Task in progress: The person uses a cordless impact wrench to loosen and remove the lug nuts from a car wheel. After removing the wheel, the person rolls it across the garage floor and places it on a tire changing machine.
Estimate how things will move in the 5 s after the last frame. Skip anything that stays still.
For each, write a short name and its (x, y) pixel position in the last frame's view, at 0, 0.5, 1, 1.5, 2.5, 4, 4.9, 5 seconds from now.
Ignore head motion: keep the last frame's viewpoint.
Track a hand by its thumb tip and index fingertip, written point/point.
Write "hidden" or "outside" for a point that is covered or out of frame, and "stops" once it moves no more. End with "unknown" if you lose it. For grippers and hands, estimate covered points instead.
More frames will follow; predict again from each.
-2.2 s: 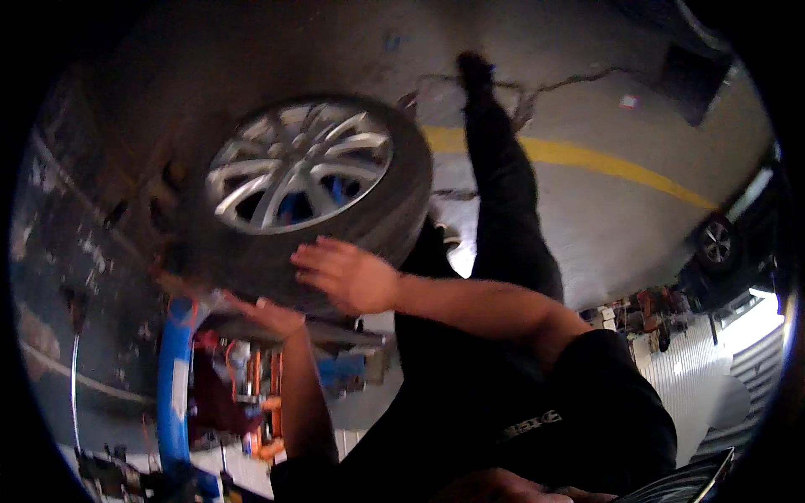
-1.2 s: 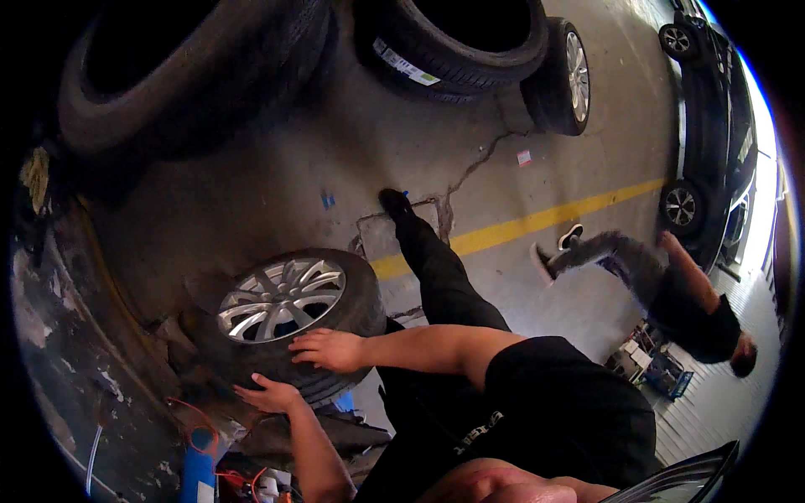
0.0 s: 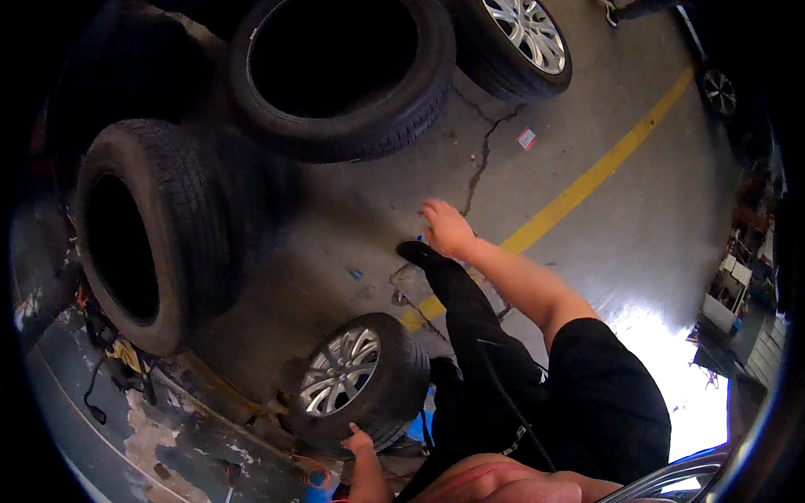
black rimless tire with label: (337, 53) (334, 51) (341, 74) (360, 108) (354, 106) (348, 111) (343, 113) (342, 115)
left hand: (351, 420)/(339, 442) (364, 423)/(349, 438) (367, 422)/(348, 441) (369, 428)/(350, 445) (369, 430)/(352, 446) (374, 429)/(356, 445) stops
right hand: (427, 228)/(423, 211) (354, 133)/(365, 103) (356, 171)/(379, 144) (370, 198)/(387, 190) (370, 190)/(385, 182) (385, 197)/(386, 177) (382, 201)/(388, 176) (378, 196)/(391, 177)

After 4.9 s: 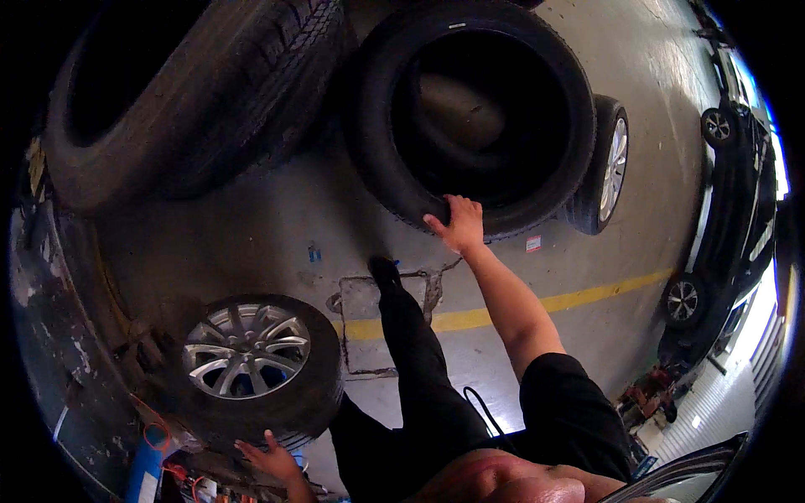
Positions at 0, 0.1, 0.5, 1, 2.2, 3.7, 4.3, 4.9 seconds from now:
car wheel with silver alloy rim: (252, 367) (251, 367) (252, 370) (251, 378) (218, 406) (241, 386) (233, 378) (237, 368)
black rimless tire with label: (475, 116) (475, 116) (481, 117) (482, 120) (492, 113) stops
left hand: (265, 433)/(235, 441) (266, 434)/(236, 442) (269, 436)/(238, 443) (268, 432)/(240, 437) (228, 418)/(203, 417) (301, 413)/(313, 392) (297, 404)/(308, 379) (280, 390)/(287, 361)
right hand: (429, 215)/(447, 197) (430, 209)/(447, 200) (449, 198)/(463, 198) (419, 245)/(424, 215) (260, 413)/(255, 390) (233, 413)/(233, 385) (224, 394)/(225, 368) (197, 364)/(205, 338)

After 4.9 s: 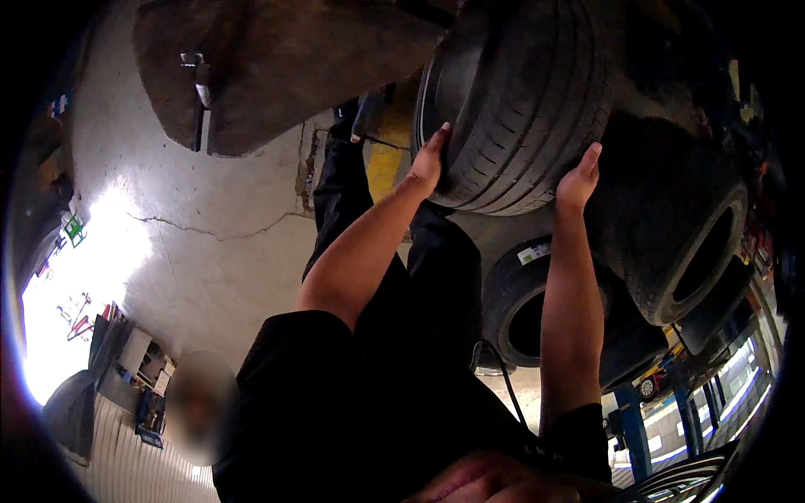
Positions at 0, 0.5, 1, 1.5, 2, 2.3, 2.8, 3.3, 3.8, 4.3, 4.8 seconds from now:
car wheel with silver alloy rim: (513, 107) (529, 107) (538, 81) (542, 72) stops
bead breaker arm with black lever handle: (630, 34) (630, 34) (630, 34) (630, 34) (597, 26) (602, 22) (605, 26) (610, 26) stops
left hand: (440, 122)/(452, 132) (513, 140)/(518, 99) (527, 98)/(554, 53) (524, 103)/(547, 54) (529, 113)/(544, 60) stops
right hand: (597, 146)/(582, 137) (560, 146)/(564, 140) (530, 116)/(548, 117) (589, 96)/(600, 102) (619, 23)/(621, 21) (625, 32)/(621, 26) (632, 23)/(637, 27) stops

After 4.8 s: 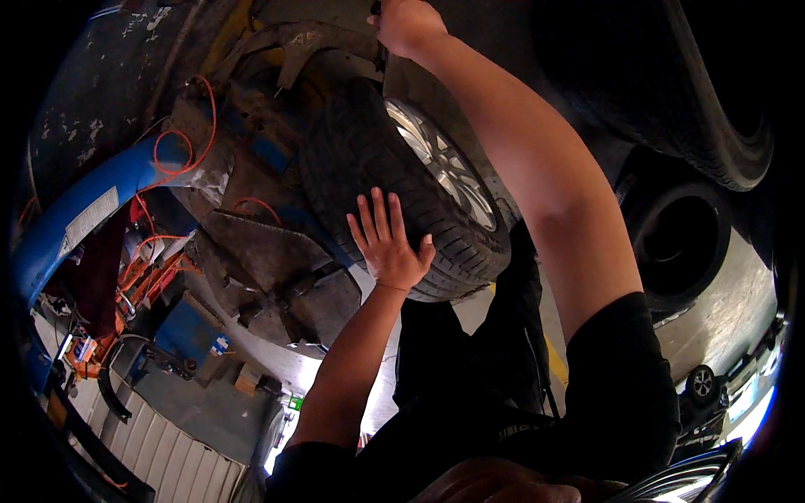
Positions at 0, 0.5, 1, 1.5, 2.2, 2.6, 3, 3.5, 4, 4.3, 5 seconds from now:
car wheel with silver alloy rim: (405, 189) (408, 190) (417, 188) (432, 193) (448, 196) (458, 195) (464, 196) (465, 198) (468, 198) (473, 202) (465, 206)
bead breaker arm with black lever handle: (381, 53) (386, 37) stops
right hand: (378, 10)/outside (409, 92)/(421, 65) (461, 228)/(470, 207) (457, 228)/(467, 210) (455, 227)/(467, 209) stops

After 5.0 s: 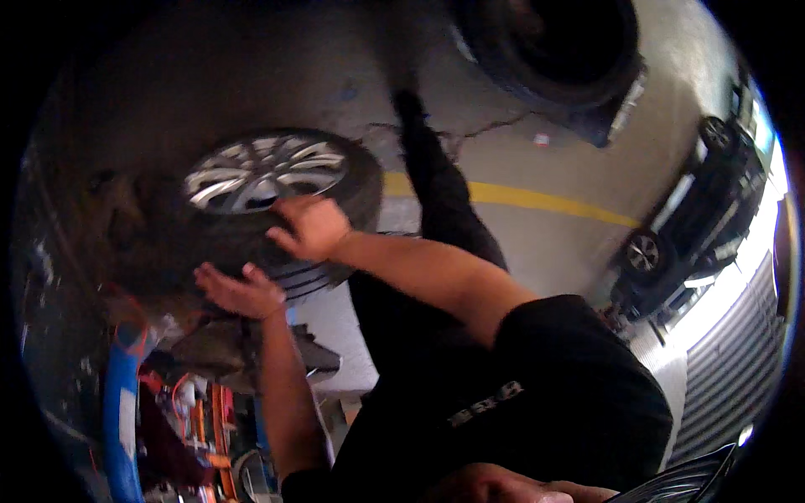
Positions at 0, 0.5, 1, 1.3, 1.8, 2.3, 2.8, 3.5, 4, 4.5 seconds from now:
car wheel with silver alloy rim: (270, 204) (256, 214) (260, 209) (259, 207) (258, 208) (256, 210) (256, 208) (251, 215) (230, 246) (222, 253)
left hand: (247, 261)/(204, 261) (248, 258)/(205, 261) (248, 259)/(204, 262) (249, 259)/(205, 262) (249, 261)/(205, 263) (248, 261)/(206, 263) (247, 260)/(205, 263) (253, 256)/(209, 259) (263, 246)/(215, 247) (267, 240)/(220, 238)
right hand: (275, 234)/(278, 207) (278, 227)/(279, 205) (276, 230)/(280, 203) (277, 228)/(277, 203) (276, 231)/(280, 206) (277, 229)/(279, 205) (278, 229)/(280, 204) (281, 226)/(282, 203) (290, 203)/(291, 185) (87, 134)/(104, 125)

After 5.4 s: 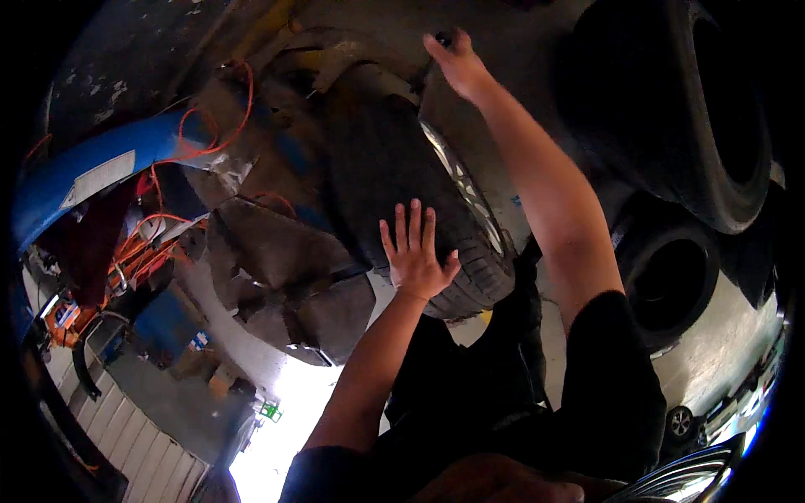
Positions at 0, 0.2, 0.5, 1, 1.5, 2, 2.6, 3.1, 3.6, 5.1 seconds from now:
car wheel with silver alloy rim: (421, 204) (415, 203) (418, 203) (408, 204) (413, 220) (426, 210) (413, 201) (418, 195) (422, 200) (421, 210)
left hand: (453, 248)/(430, 209) (451, 250)/(428, 210) (451, 250)/(430, 209) (456, 248)/(434, 204) (421, 249)/(382, 232) (405, 236)/(401, 245) (402, 239)/(394, 247) (408, 239)/(400, 247) (402, 239)/(399, 250) (381, 245)/(377, 250)
right hand: (428, 44)/(451, 39) (456, 165)/(470, 148) (459, 214)/(471, 193) (462, 210)/(473, 195) (468, 196)/(479, 185) (472, 191)/(489, 184) (467, 194)/(485, 185) (473, 193)/(492, 184) (466, 195)/(480, 190) (456, 201)/(477, 196)

